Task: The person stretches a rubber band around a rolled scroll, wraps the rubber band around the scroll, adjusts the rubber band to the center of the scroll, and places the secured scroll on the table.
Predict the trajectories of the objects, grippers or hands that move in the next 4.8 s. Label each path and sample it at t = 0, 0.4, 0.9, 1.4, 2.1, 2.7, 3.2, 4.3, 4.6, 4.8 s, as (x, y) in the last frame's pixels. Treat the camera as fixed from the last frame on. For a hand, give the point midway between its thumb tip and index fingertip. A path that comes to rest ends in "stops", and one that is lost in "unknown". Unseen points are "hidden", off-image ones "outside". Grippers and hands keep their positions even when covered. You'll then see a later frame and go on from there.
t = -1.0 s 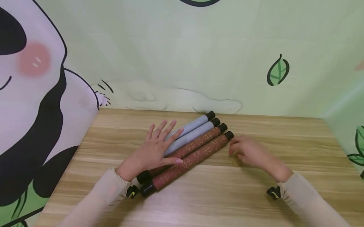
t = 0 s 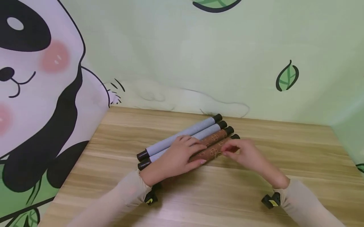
yellow rubber band: (217, 154) (210, 158) (205, 158) (210, 157) (216, 155) (227, 152) (233, 149) (240, 147) (242, 146) (245, 143)
left hand: (202, 150) (204, 157) (199, 147) (209, 169) (205, 161) (189, 158) (190, 158) (191, 158) (190, 157) (189, 154)
right hand: (217, 151) (207, 153) (209, 163) (202, 158) (205, 150) (216, 149) (222, 146) (228, 144) (231, 142) (232, 139)

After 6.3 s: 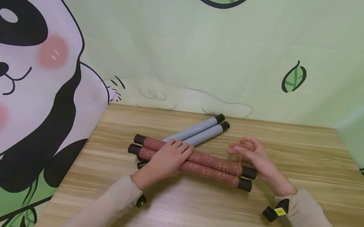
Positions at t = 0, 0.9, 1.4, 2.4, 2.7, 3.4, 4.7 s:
red patterned scroll: (189, 161) (186, 165) (185, 161) (193, 155) (191, 159) (182, 161) (175, 158)
yellow rubber band: (239, 167) (233, 173) (234, 165) (240, 152) (238, 160) (234, 178) (226, 178)
left hand: (185, 153) (182, 156) (180, 154) (182, 152) (179, 155) (177, 154) (174, 151)
right hand: (230, 143) (232, 146) (224, 150) (231, 146) unknown

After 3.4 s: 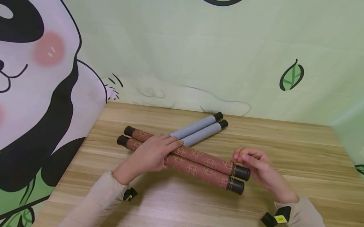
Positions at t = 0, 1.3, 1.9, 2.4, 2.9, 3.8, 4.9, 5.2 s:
red patterned scroll: (181, 159) (174, 156) (177, 159) (177, 157) (176, 157) (173, 155) (173, 153) (180, 157)
yellow rubber band: (232, 176) (225, 176) (231, 177) (232, 169) (229, 169) (226, 165) (230, 163) (234, 166)
left hand: (175, 152) (173, 149) (175, 150) (173, 149) (172, 149) (170, 148) (169, 145) (174, 149)
right hand: (232, 155) (223, 167) (233, 162) (228, 150) (226, 149) (226, 146) (224, 155) (228, 150)

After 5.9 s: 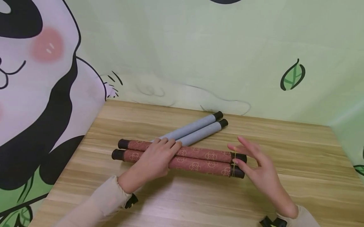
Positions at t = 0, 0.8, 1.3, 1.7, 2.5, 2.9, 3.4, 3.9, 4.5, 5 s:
yellow rubber band: (234, 164) (226, 164) (226, 170) (222, 169) (221, 172) (218, 173) (221, 173) (218, 175) (218, 177) (214, 170)
left hand: (172, 151) (173, 152) (172, 153) (173, 154) (175, 152) (176, 155) (175, 151) (177, 152) (176, 154) (179, 157)
right hand: (230, 147) (216, 157) (214, 162) (209, 160) (205, 169) (206, 162) (208, 170) (204, 164) stops

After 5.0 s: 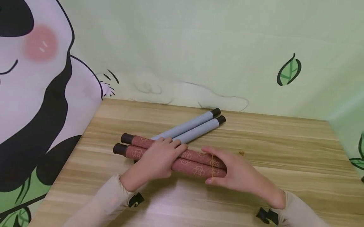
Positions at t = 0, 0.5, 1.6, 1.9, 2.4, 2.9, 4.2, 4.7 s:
red patterned scroll: (179, 160) (178, 159) (177, 159) (186, 162) (192, 159) (194, 158) (200, 161) (201, 162)
yellow rubber band: (213, 166) (209, 164) hidden hidden hidden (220, 162) hidden hidden
right hand: (200, 161) (209, 158) (206, 166) (199, 167) (215, 159) (210, 158) (203, 159) (204, 160)

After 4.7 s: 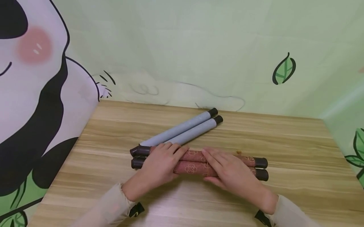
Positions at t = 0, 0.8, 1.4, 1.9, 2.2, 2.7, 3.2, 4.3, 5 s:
red patterned scroll: (199, 163) (196, 163) (195, 167) (198, 172) stops
yellow rubber band: (239, 152) (239, 152) (239, 152) (239, 152) (239, 152) (239, 152) hidden (214, 152) (204, 155)
left hand: (182, 155) (178, 159) (180, 162) (183, 168) (183, 168) (182, 168) (184, 166) (199, 152) (196, 153)
right hand: (202, 160) (228, 161) (228, 165) (228, 168) (227, 167) (226, 167) (227, 158) (212, 149) (206, 153)

